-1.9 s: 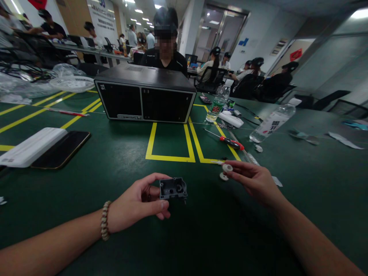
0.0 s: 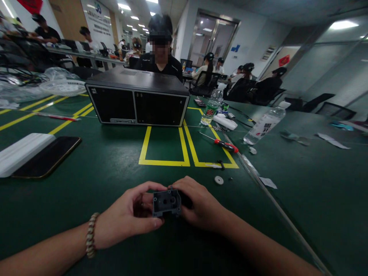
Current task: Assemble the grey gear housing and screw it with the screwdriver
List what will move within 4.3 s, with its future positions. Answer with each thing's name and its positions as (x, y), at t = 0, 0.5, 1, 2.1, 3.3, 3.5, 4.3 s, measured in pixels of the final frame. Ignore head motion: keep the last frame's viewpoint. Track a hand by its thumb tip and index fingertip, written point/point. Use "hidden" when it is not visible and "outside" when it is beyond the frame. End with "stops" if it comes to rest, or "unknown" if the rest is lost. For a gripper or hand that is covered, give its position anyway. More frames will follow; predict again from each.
small black plastic part: (221, 164) (221, 164) (227, 158) (167, 203) hidden hidden hidden
left hand: (164, 223)/(166, 191) (163, 224)/(166, 191) (164, 225)/(167, 193) (165, 229)/(169, 195) stops
right hand: (178, 202)/(169, 191) (227, 158)/(225, 157) (219, 157)/(217, 158) (180, 214)/(173, 209) (176, 212)/(168, 207) (176, 214)/(169, 209) (174, 217)/(168, 210)

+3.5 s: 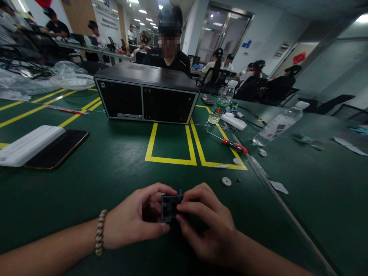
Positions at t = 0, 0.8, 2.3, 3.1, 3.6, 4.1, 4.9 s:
grey gear housing: (171, 207) (172, 207) (183, 192) (177, 205) (177, 208) (181, 202) (179, 206)
left hand: (172, 231)/(177, 197) (173, 231)/(177, 196) (170, 218)/(168, 188) (171, 218)/(172, 224) (171, 222)/(171, 227) (156, 222)/(162, 214) (143, 238)/(142, 243)
right hand: (184, 214)/(178, 209) (182, 217)/(176, 210) (188, 201)/(186, 195) (184, 215)/(180, 205) (184, 218)/(178, 207) (185, 211)/(181, 202) (185, 216)/(180, 206)

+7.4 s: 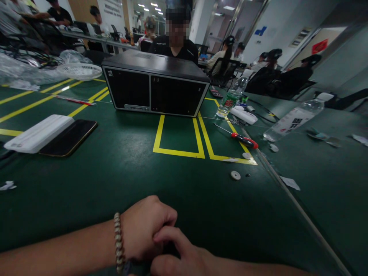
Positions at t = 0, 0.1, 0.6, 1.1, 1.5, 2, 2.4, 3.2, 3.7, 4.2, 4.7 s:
grey gear housing: (136, 268) (136, 267) hidden hidden hidden (184, 198) (173, 189) stops
left hand: (157, 243)/(155, 236) (160, 243)/(156, 236) (162, 240)/(161, 238) (155, 229)/(162, 231) (156, 228)/(162, 231) (164, 185)/(165, 185) (176, 191)/(174, 175) (175, 183)/(172, 175) (176, 190)/(169, 177) stops
right hand: outside outside outside/(141, 244) outside/(139, 273) outside (190, 209)/(186, 201) (180, 201)/(179, 196) (178, 199)/(178, 190) (176, 201)/(176, 188) (176, 199)/(174, 188) (209, 164)/(208, 159)

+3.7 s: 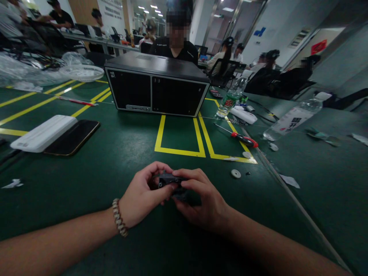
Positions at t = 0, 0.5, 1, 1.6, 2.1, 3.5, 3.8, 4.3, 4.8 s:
grey gear housing: (171, 186) (172, 185) (172, 185) (172, 187) (173, 186) (178, 182) (177, 182) (176, 184) (177, 185)
thick white gear: (247, 155) (247, 155) (247, 155) (247, 155) (222, 153) (187, 186) (183, 186) (180, 186) (179, 188)
left hand: (178, 187)/(171, 174) (178, 187)/(171, 175) (176, 185)/(169, 175) (176, 186)/(169, 175) (177, 185)/(169, 175) (183, 197)/(174, 175) (184, 196)/(174, 175) (182, 189)/(173, 177) (181, 189)/(172, 178)
right hand: (178, 197)/(178, 184) (178, 196)/(176, 185) (210, 162)/(209, 158) (249, 157)/(241, 143) (218, 158)/(212, 151) (194, 194)/(191, 190) (190, 192)/(185, 191) (188, 197)/(181, 189) (181, 196)/(183, 175)

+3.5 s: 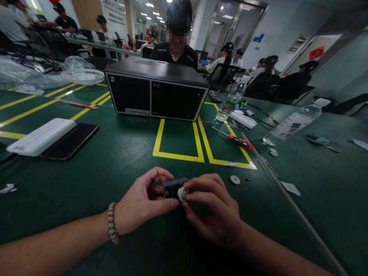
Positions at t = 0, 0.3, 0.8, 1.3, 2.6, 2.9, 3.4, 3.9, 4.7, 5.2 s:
grey gear housing: (174, 189) (173, 189) (172, 191) (173, 192) (169, 195) (169, 195) (169, 195) (169, 196) (167, 196) (171, 196)
thick white gear: (183, 194) (179, 193) (176, 193) (175, 196) (172, 197) (171, 197) (172, 197) (172, 199) (168, 199) (167, 198)
flat white gear: (235, 179) (235, 179) (235, 179) (235, 179) (235, 179) (235, 179) (204, 193) (182, 204) (179, 204) (181, 200)
left hand: (179, 204)/(171, 181) (180, 204)/(171, 181) (178, 196)/(170, 183) (178, 197)/(169, 185) (178, 195)/(175, 185) (177, 194)/(175, 185) (179, 195)/(175, 186) (179, 200)/(177, 188) (175, 201)/(174, 189) (175, 199)/(177, 185)
right hand: (190, 202)/(187, 199) (187, 200)/(182, 199) (184, 205)/(178, 197) (178, 204)/(180, 181) (197, 185)/(192, 169) (236, 181)/(231, 168) (208, 201)/(201, 193) (184, 212)/(177, 201) (180, 214)/(174, 201) (182, 208)/(177, 198)

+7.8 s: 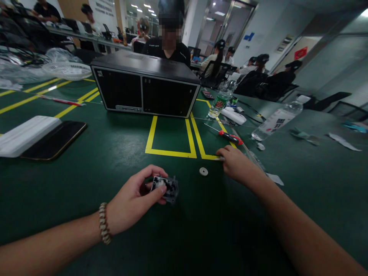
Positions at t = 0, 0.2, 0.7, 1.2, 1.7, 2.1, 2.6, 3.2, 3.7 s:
flat white gear: (204, 171) (204, 171) (204, 171) (204, 171) (204, 171) (187, 177) stops
white plastic shaft: (221, 158) (211, 156) (208, 164) (210, 164) (208, 164) (200, 166) (193, 175) (178, 189) (200, 169)
right hand: (225, 161)/(216, 157) (213, 160)/(206, 157) (211, 164)/(208, 162) (213, 165)/(209, 165) (208, 167)/(206, 166) (200, 161)/(199, 165) (194, 177)/(191, 174) (184, 194)/(176, 194) (199, 167)/(198, 167)

